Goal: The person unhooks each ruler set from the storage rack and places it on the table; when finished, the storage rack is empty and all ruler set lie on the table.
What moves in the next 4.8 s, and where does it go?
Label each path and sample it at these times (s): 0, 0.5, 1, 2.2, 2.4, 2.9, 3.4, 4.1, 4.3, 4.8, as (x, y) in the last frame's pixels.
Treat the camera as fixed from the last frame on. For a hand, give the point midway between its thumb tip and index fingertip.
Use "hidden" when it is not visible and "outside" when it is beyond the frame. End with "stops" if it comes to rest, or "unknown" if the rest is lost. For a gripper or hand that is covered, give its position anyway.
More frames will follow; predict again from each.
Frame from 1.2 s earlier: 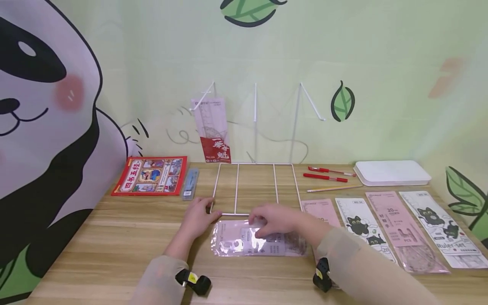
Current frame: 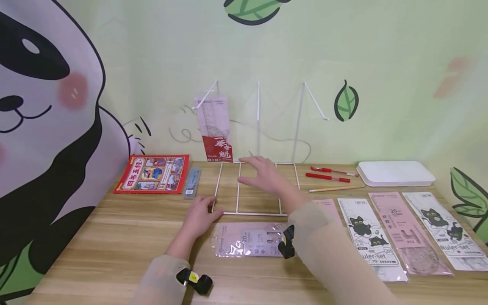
red and white ruler set in plastic bag: (215, 130) (215, 130) (215, 130) (229, 134) (229, 136) (227, 142) (223, 148) (249, 165) (270, 167) (297, 198)
right hand: (237, 167) (226, 154) (217, 140) (230, 128) (230, 130) (228, 135) (225, 139) (246, 154) (264, 156) (282, 186)

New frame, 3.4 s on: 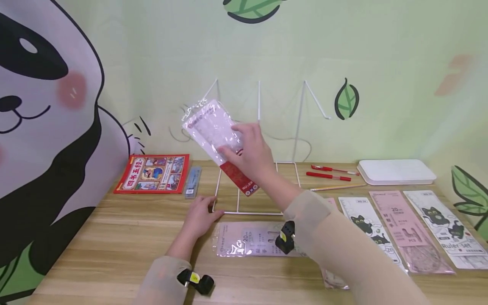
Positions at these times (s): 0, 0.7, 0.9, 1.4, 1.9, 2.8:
red and white ruler set in plastic bag: (223, 147) (249, 164) (271, 166) (298, 197) (291, 239) (270, 275)
right hand: (226, 139) (247, 153) (265, 155) (283, 185) (271, 225) (249, 260)

